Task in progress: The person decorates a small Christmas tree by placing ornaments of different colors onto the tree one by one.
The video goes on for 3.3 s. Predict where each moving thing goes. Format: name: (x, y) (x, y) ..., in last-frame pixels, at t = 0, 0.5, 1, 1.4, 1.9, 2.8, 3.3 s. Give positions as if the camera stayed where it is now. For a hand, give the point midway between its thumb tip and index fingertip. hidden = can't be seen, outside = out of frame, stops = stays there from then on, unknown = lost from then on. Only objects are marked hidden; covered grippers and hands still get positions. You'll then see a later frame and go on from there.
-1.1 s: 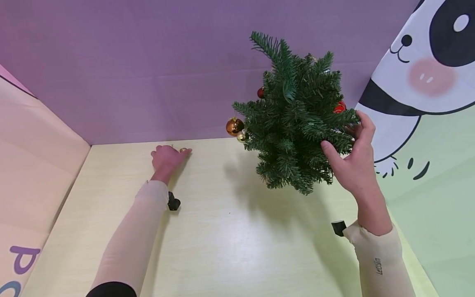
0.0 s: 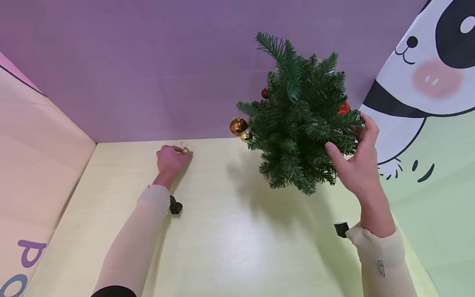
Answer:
small gold glitter ball ornament: (185, 150) (188, 155) (188, 162) (191, 168) (199, 178) (215, 186) (226, 196)
left hand: (183, 155) (184, 158) (185, 162) (188, 168) (197, 178) (213, 187) (225, 197)

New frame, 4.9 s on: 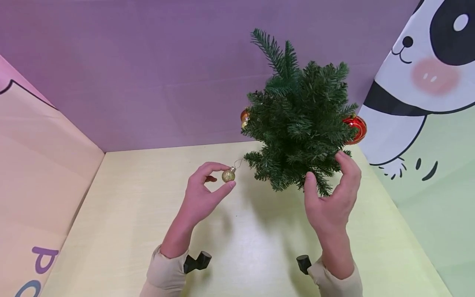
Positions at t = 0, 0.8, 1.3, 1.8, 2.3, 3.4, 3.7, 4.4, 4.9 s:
small gold glitter ball ornament: (229, 176) (230, 171) (232, 168) (236, 162) (236, 159) (246, 156) (248, 155) (247, 159) (245, 163)
left hand: (227, 176) (229, 171) (230, 168) (233, 163) (233, 159) (243, 156) (245, 156) (245, 160) (243, 163)
right hand: (316, 161) (315, 139) (304, 137) (304, 138) (304, 138) (274, 149) (261, 149) (258, 147) (251, 159)

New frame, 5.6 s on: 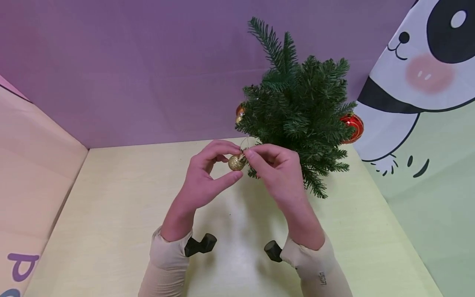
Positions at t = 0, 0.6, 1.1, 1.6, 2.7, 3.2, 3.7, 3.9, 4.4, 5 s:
small gold glitter ball ornament: (236, 163) (234, 164) (236, 165) (238, 167) (251, 144) (249, 146) (249, 151) (250, 151) (252, 147) (251, 147)
left hand: (234, 163) (232, 164) (232, 162) (231, 159) (245, 133) (249, 133) (251, 134) (252, 134) (251, 130) (253, 129)
right hand: (240, 153) (240, 151) (231, 153) (234, 155) (256, 134) (255, 136) (250, 138) (252, 138) (259, 131) (261, 134)

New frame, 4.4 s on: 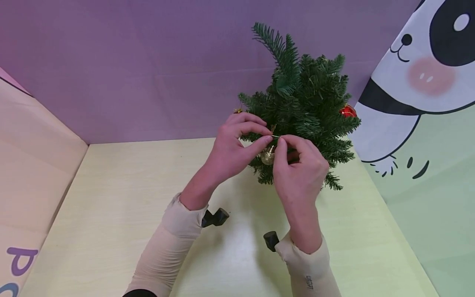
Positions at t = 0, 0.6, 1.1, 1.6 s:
right hand: (273, 139) (275, 142) (270, 146) (271, 151)

